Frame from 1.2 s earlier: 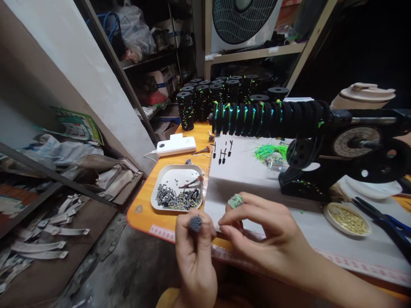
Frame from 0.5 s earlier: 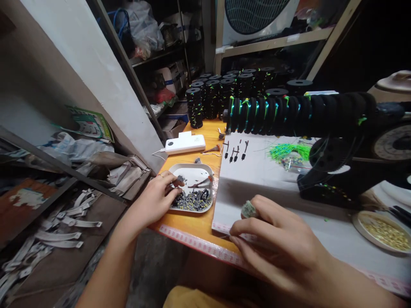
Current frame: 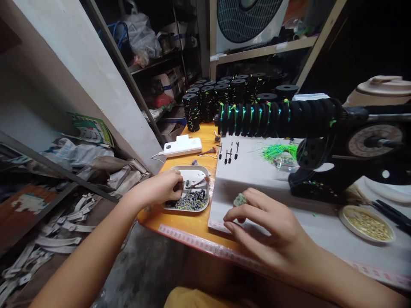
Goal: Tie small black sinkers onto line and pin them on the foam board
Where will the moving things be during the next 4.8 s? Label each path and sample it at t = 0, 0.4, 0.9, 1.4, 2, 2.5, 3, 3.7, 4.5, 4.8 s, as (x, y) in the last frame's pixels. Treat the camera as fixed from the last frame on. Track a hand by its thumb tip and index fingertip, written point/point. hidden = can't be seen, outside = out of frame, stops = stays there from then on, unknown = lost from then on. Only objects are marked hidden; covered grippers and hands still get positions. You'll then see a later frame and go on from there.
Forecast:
grey bundle of line stoppers: (179, 185) (192, 184) (193, 209) (190, 209) (199, 215) (204, 238) (176, 249) (223, 211) (202, 216) (206, 216)
green bundle of line stoppers: (240, 201) (254, 199) (252, 201) (253, 201) (243, 198) (245, 176) (228, 226) (250, 191) (251, 194) (253, 194)
small black sinker: hidden (214, 200) (223, 217) (223, 217) hidden hidden hidden hidden hidden hidden
left hand: (178, 190)/(179, 194) (211, 196)/(212, 191) (223, 216)/(214, 215) (223, 217)/(213, 216) (221, 217)/(223, 221) (222, 238)/(222, 255) (201, 237)/(200, 231) (233, 214)/(232, 212) (213, 221)/(218, 229) (215, 221)/(217, 236)
right hand: (233, 220)/(229, 228) (241, 218)/(239, 225) (240, 226)/(243, 233) (241, 224)/(242, 229) (237, 217)/(231, 224) (246, 197)/(236, 185) (228, 252)/(215, 246) (234, 210)/(226, 211) (243, 217)/(231, 221) (244, 219)/(233, 223)

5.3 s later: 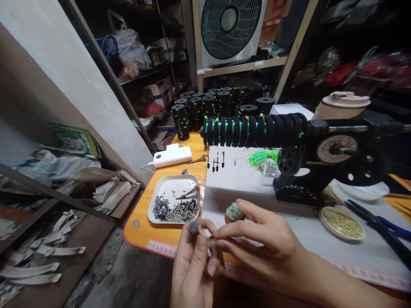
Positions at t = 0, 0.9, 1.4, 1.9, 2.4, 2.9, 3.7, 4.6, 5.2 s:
grey bundle of line stoppers: (194, 228) (187, 193) (213, 238) (179, 240) (176, 243) (188, 250) (197, 198) (188, 232) (201, 241)
green bundle of line stoppers: (234, 212) (245, 198) (241, 198) (237, 202) (232, 208) (232, 212) (246, 195) (234, 203) (234, 205)
orange bundle of line stoppers: (196, 188) (198, 190) (218, 220) (192, 224) (189, 227) (199, 228) (191, 192) stops
left hand: (207, 231)/(208, 231) (197, 192)/(199, 195) (224, 221)/(223, 231) (204, 226)/(204, 232) (204, 228)/(201, 233) (208, 228)/(206, 233) (201, 203)/(207, 206) (197, 226)/(200, 241) (206, 235)/(213, 245)
right hand: (223, 245)/(215, 242) (229, 217)/(224, 219) (229, 217)/(224, 221) (232, 220)/(221, 226) (232, 223)/(221, 232) (227, 232)/(220, 237) (230, 215)/(223, 216) (228, 223)/(221, 227) (225, 228)/(218, 233)

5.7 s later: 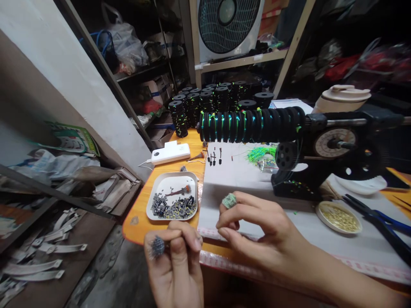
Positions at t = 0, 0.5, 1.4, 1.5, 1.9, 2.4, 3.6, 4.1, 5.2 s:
grey bundle of line stoppers: (158, 247) (163, 241) (171, 230) (171, 230) (177, 232) (178, 229) (179, 237) (157, 246) (211, 227)
left hand: (177, 238)/(180, 242) (181, 237)/(190, 244) (187, 232)/(190, 229) (187, 232)/(191, 232) (196, 235)/(198, 234) (197, 233)/(199, 234) (192, 233)/(202, 243) (174, 241)/(189, 256) (219, 227)/(215, 217)
right hand: (225, 229)/(220, 235) (226, 230)/(218, 238) (229, 226)/(226, 239) (228, 223)/(228, 236) (224, 228)/(220, 239) (223, 240)/(213, 236) (233, 243)/(232, 252) (227, 232)/(219, 234) (225, 222)/(218, 228)

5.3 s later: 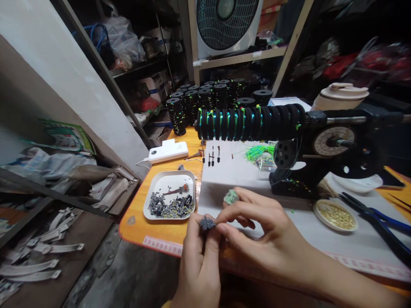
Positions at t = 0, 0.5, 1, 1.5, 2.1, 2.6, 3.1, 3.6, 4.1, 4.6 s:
grey bundle of line stoppers: (207, 223) (181, 246) (193, 238) (138, 275) outside (178, 235) (183, 260) (180, 276) (176, 227) (179, 285)
green bundle of line stoppers: (231, 198) (228, 205) (232, 206) (231, 205) (224, 207) hidden hidden hidden hidden hidden
small black sinker: hidden hidden hidden hidden hidden (229, 187) (229, 186) (226, 188) (206, 235) (206, 263)
left hand: (213, 226)/(213, 219) (191, 239)/(197, 247) (202, 230)/(206, 242) (165, 248)/(168, 252) (126, 304)/(140, 303) (192, 235)/(197, 234) (198, 249)/(212, 246) (198, 267)/(212, 265) (199, 231)/(197, 201) (205, 292)/(222, 300)
right hand: (224, 221)/(217, 230) (221, 233)/(215, 238) (223, 230)/(210, 232) (227, 228)/(218, 238) (228, 231)/(220, 238) (254, 181)/(248, 170) (259, 171)/(247, 171) (222, 153)/(226, 148) (207, 189)/(209, 207) (198, 230)/(200, 245)

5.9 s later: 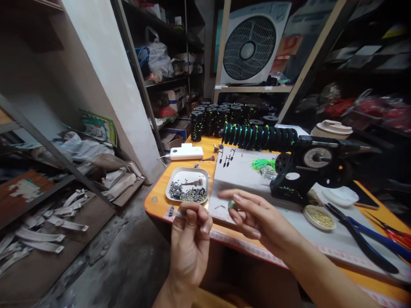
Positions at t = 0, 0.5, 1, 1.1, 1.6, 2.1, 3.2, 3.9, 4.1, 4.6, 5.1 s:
grey bundle of line stoppers: (173, 212) (171, 219) (190, 203) (199, 201) (208, 217) (202, 214) hidden (196, 176) (196, 171) (204, 191) (204, 192)
green bundle of line stoppers: (232, 205) (219, 207) (225, 204) (226, 207) (235, 197) (232, 195) (227, 211) (238, 190) (244, 187) (250, 189) (250, 188)
small black sinker: (220, 206) hidden hidden hidden hidden hidden (238, 178) (242, 174) stops
left hand: (194, 209)/(197, 209) (200, 223)/(204, 223) (213, 208)/(217, 214) (219, 206)/(222, 208) (225, 217)/(225, 228) (222, 212)/(221, 228) unknown
right hand: (232, 195)/(224, 201) (218, 226)/(208, 227) (228, 216)/(223, 218) (227, 220)/(223, 219) (231, 212)/(228, 216) (233, 210)/(219, 199) (227, 218)/(219, 221) (234, 201)/(229, 207) (239, 199)/(236, 204) (240, 206)/(239, 202) (239, 204)/(238, 200)

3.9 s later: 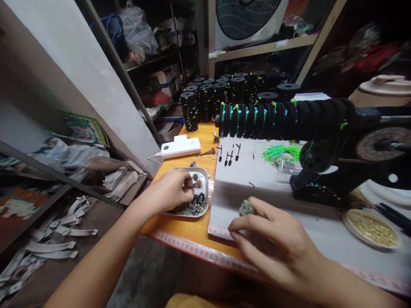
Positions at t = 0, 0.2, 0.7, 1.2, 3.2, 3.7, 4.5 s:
grey bundle of line stoppers: (188, 183) (184, 182) (195, 217) (195, 219) (179, 261) (215, 213) (209, 219)
green bundle of line stoppers: (247, 209) (255, 208) (266, 213) (267, 212) (234, 230) (254, 191) (248, 197)
small black sinker: (252, 184) (258, 184) (256, 187) (253, 188) (245, 167) (257, 165) (251, 165)
small black sinker: hidden hidden (223, 227) (224, 230) (247, 173) (255, 171) (251, 172)
left hand: (191, 192)/(192, 194) (208, 197)/(207, 192) (222, 226)/(220, 222) (225, 229)/(221, 222) (213, 241)/(210, 232) (228, 219)/(232, 221) (220, 222)/(226, 231)
right hand: (241, 229)/(235, 238) (249, 229)/(245, 239) (252, 242)/(250, 243) (250, 240)/(247, 239) (236, 263)/(225, 258) (241, 214)/(238, 219) (240, 219)/(236, 227)

